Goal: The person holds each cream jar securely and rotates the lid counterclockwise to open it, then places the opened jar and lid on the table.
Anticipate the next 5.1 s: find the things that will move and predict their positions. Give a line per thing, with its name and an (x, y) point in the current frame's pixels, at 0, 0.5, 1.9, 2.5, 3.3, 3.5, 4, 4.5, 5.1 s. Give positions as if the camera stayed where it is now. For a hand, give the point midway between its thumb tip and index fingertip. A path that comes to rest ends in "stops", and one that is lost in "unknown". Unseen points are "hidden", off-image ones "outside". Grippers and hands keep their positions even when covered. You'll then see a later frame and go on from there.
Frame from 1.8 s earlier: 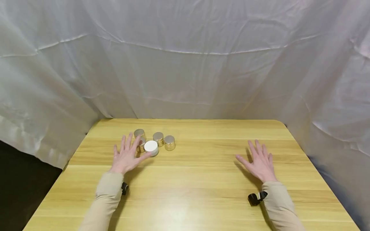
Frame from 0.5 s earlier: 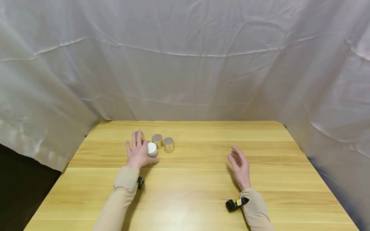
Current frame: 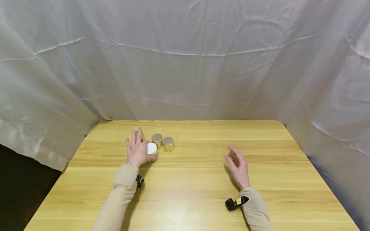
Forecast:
white cream jar: (153, 153) (155, 157) (180, 161) (184, 160) (191, 162) (192, 163) (193, 166) stops
white jar lid: (151, 148) (154, 152) (179, 154) (183, 153) (193, 156) (195, 157) (196, 161) stops
left hand: (154, 151) (157, 155) (186, 161) (187, 158) (190, 155) (190, 156) stops
right hand: (229, 152) (227, 152) (227, 152) (227, 153) (222, 155) (213, 156) (195, 163) stops

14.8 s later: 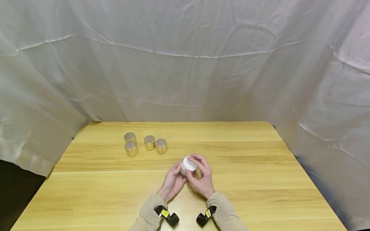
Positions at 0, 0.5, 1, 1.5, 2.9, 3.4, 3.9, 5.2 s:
white jar lid: (190, 164) (189, 163) (190, 164) (190, 164) (196, 162) (210, 157) (219, 155) (228, 148)
right hand: (188, 165) (188, 165) (188, 164) (187, 164) (195, 158) (210, 153) (219, 152) (228, 147)

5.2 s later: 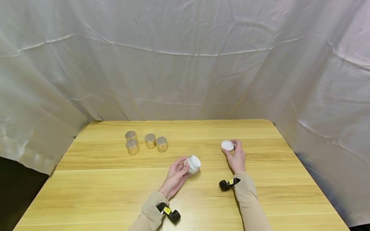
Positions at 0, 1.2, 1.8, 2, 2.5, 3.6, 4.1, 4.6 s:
white cream jar: (193, 165) (198, 165) (211, 154) (212, 152) (214, 148) stops
left hand: (190, 161) (202, 165) (215, 153) (216, 151) (217, 147) (214, 146) (201, 146) (167, 148)
right hand: (228, 144) (231, 154) stops

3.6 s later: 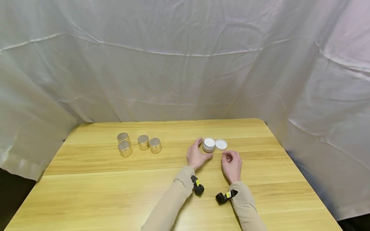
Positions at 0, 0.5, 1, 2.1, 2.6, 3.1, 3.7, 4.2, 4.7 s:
gold cream jar: (155, 146) (155, 146) (155, 146) (156, 145) (155, 150) (164, 154) (182, 158) (184, 160) (185, 162)
left hand: (208, 146) (195, 147) (160, 149) (154, 145) (153, 150) (163, 155) (181, 159) stops
right hand: (225, 155) (225, 155) (225, 155) (225, 155) (225, 155) (225, 155) (211, 153) (191, 153) (184, 160)

